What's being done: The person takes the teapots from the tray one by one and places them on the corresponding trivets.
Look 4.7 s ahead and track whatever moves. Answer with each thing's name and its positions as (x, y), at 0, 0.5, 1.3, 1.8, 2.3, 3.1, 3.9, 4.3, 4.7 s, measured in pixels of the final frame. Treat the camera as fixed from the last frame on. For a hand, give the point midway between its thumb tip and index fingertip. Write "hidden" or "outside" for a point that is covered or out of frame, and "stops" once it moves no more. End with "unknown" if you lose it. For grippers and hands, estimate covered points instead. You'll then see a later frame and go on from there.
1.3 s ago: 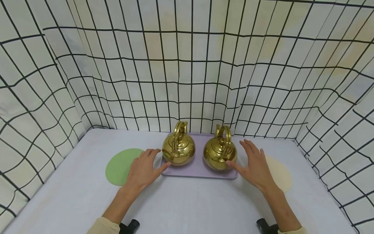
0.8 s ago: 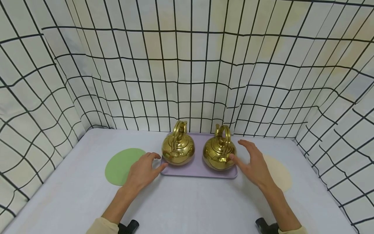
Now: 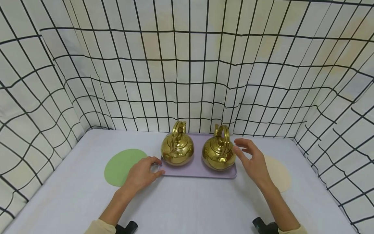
gold teapot: (219, 153) (219, 153) (219, 153) (219, 153) (219, 153) (219, 152) (221, 152) (224, 151) (228, 152)
right hand: (227, 144) (225, 143) (221, 141) (219, 141) (218, 142) (217, 143) (220, 143) (224, 142) (228, 143)

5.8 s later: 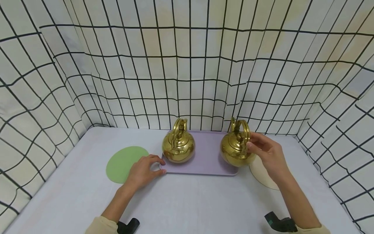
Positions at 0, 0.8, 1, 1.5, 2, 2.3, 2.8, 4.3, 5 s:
gold teapot: (238, 150) (245, 150) (248, 151) (254, 151) (259, 153) (262, 153) (268, 154) (274, 161) (275, 163)
right hand: (239, 139) (248, 140) (251, 141) (257, 141) (262, 143) (266, 143) (272, 144) (280, 152) (282, 152)

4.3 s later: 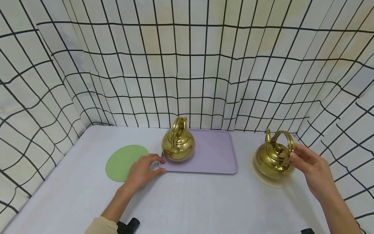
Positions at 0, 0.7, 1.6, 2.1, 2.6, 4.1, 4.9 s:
right hand: (280, 150) (282, 151) (285, 151) (286, 152) (291, 149) (269, 146) (245, 152)

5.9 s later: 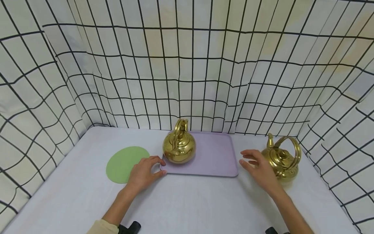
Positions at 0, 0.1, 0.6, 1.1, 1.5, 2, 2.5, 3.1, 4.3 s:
left hand: (158, 168) (158, 168) (158, 168) (158, 168) (158, 168) (158, 168) (158, 168) (158, 168) (152, 154)
right hand: (233, 156) (232, 156) (228, 160) (224, 163) (222, 165) (218, 167) (215, 171) stops

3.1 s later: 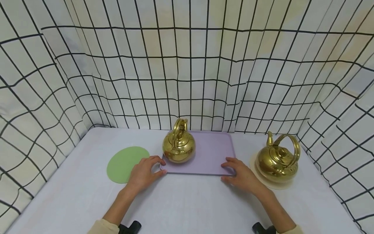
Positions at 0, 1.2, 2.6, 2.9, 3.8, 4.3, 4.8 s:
left hand: (158, 168) (152, 153) (161, 139) (162, 138) (168, 138) stops

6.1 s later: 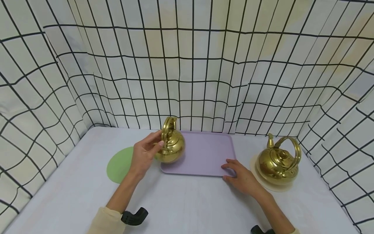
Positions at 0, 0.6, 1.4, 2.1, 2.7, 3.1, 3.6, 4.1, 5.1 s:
gold teapot: (169, 146) (163, 146) (155, 146) (148, 147) (140, 149) (136, 151) (131, 155) (129, 158) (128, 159)
left hand: (157, 136) (149, 136) (140, 135) (131, 135) (122, 137) (118, 139) (114, 144) (110, 146) unknown

